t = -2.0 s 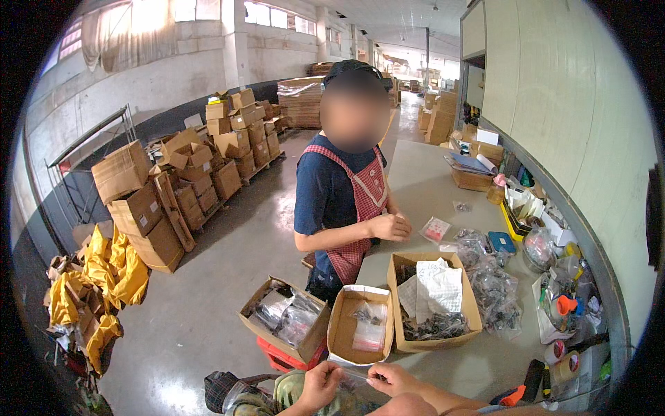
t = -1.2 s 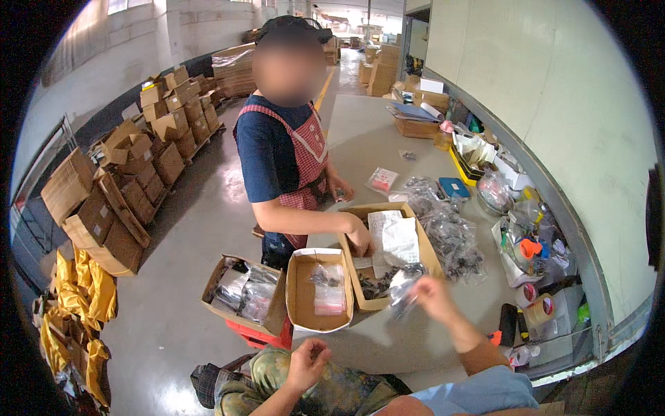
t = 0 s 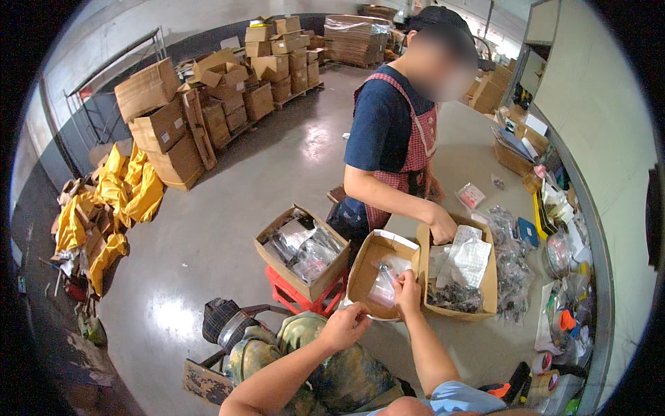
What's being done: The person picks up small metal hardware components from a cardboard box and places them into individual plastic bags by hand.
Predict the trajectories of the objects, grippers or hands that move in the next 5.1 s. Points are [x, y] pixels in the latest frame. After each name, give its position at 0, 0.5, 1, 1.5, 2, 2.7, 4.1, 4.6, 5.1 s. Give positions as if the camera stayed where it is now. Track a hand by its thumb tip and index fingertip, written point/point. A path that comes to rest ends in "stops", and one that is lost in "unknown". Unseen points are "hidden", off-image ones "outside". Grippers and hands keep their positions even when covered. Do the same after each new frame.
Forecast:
small clear zip bag: [391, 277] [375, 297] [371, 298] [374, 299] [369, 322] [372, 298] [370, 297] [368, 315] [364, 333]
left hand: [369, 320]/[366, 312] [368, 318]/[363, 312] [367, 327]/[362, 316] [367, 328]/[363, 314] [363, 330]/[365, 321] [367, 313]/[365, 312] [368, 321]/[366, 315] [374, 335]/[379, 314] [364, 337]/[366, 317]
right hand: [393, 280]/[401, 278] [380, 291]/[381, 288] [376, 294]/[379, 293] [385, 290]/[382, 285] [364, 324]/[366, 316] [377, 308]/[379, 300] [373, 322]/[376, 311] [370, 357]/[376, 345] [424, 288]/[423, 282]

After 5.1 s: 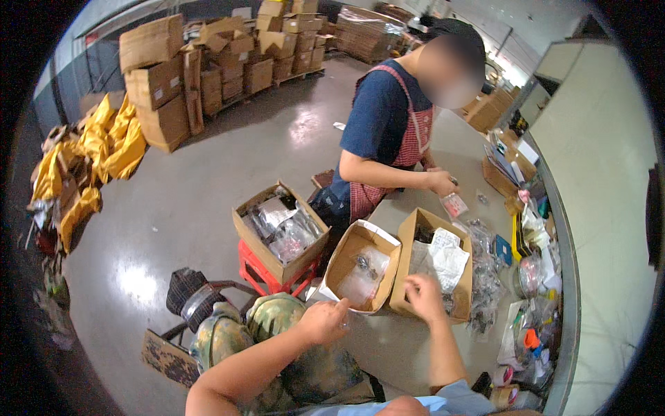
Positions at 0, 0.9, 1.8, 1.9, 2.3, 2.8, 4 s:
small clear zip bag: [343, 321] hidden [355, 308] [354, 310] [347, 316] [348, 325] [346, 329]
small dark metal hardware parts: hidden [426, 250] [439, 231] [420, 252] [371, 302] [360, 319] [348, 325]
left hand: [342, 326]/[347, 305] [345, 328]/[350, 304] [359, 322]/[362, 297] [364, 325]/[369, 303] [360, 328]/[367, 301] [356, 335]/[366, 315] [354, 340]/[366, 307]
right hand: [408, 285]/[407, 280] [423, 256]/[425, 248] [429, 236]/[434, 230] [412, 258]/[417, 245] [367, 318]/[357, 304] [369, 323]/[351, 316] [358, 325]/[349, 315]

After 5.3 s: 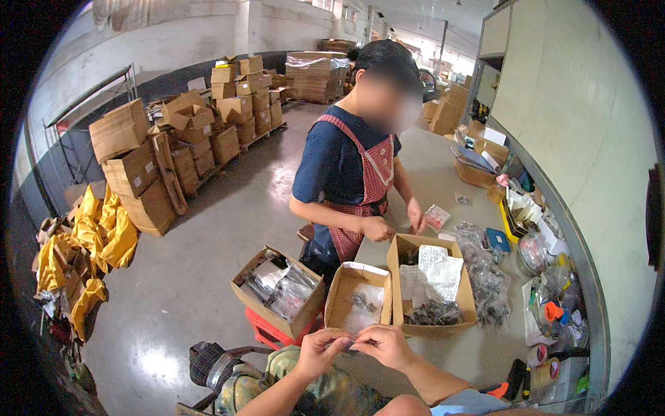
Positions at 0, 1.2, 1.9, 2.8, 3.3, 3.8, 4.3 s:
left hand: [347, 339]/[350, 336] [348, 344]/[348, 344] [340, 338]/[340, 339] [338, 331]/[333, 322] [315, 316]/[313, 313] [330, 317]/[329, 316] [355, 331]/[357, 326]
right hand: [356, 345]/[360, 340] [357, 350]/[358, 347] [364, 346]/[367, 344] [453, 266]/[455, 258] [360, 332]/[358, 328] [366, 319]/[369, 320] [357, 338]/[354, 334]

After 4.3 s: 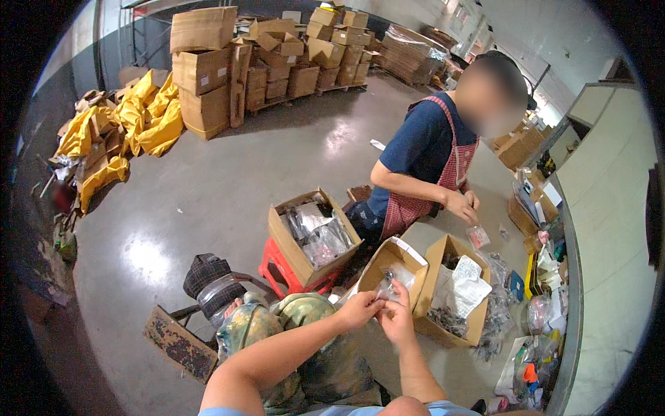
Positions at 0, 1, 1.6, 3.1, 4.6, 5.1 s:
small clear zip bag: [387, 294] [388, 304] [390, 310] [379, 311] [381, 325] [374, 332]
left hand: [385, 304]/[387, 300] [384, 298]/[375, 297] [382, 317]/[393, 294] [381, 322]/[382, 305] [388, 339]/[399, 322] [386, 333]/[401, 299]
right hand: [381, 311]/[381, 307] [397, 310]/[400, 304] [377, 343]/[385, 322] [458, 256]/[466, 253] [391, 305]/[394, 294] [396, 314]/[395, 301]

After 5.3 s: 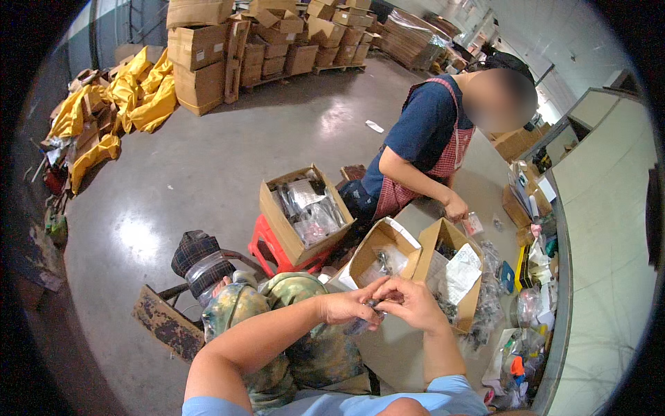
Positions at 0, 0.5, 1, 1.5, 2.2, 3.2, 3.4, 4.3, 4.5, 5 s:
small clear zip bag: [362, 320] [363, 321] [379, 293] [374, 290] hidden hidden hidden hidden hidden hidden
small dark metal hardware parts: [372, 307] [362, 323] [377, 299] [371, 294] hidden hidden hidden hidden hidden hidden
left hand: [377, 320]/[393, 282] [381, 312]/[391, 271] [379, 283]/[377, 284] [367, 278]/[366, 279] [367, 284]/[364, 277] [367, 283]/[362, 275] [369, 288]/[367, 280] [366, 281]/[364, 277] [365, 275]/[365, 271] [361, 279]/[353, 277]
right hand: [385, 305]/[380, 295] [378, 307]/[375, 300] [386, 291]/[388, 288] [385, 299]/[387, 298] [454, 291]/[455, 290] [378, 272]/[377, 276] [374, 277]/[377, 280] [376, 290]/[382, 271] [378, 288]/[381, 274] [379, 289]/[381, 279]

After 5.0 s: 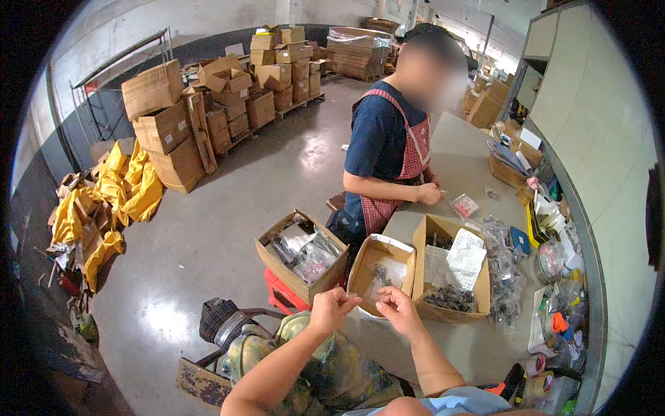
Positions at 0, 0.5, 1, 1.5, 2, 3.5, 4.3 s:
small clear zip bag: [367, 302] [365, 302] [365, 316] [368, 319] [363, 320] [367, 332] [361, 334]
left hand: [356, 300]/[349, 301] [360, 305]/[354, 300] [367, 320]/[371, 297] [375, 332]/[373, 305] [373, 329]/[369, 301] [375, 341]/[379, 317] [376, 345]/[386, 317]
right hand: [378, 304]/[378, 294] [376, 307]/[375, 296] [364, 340]/[367, 327] [437, 291]/[439, 293] [432, 284]/[434, 286] [374, 336]/[368, 330] [377, 338]/[372, 329]

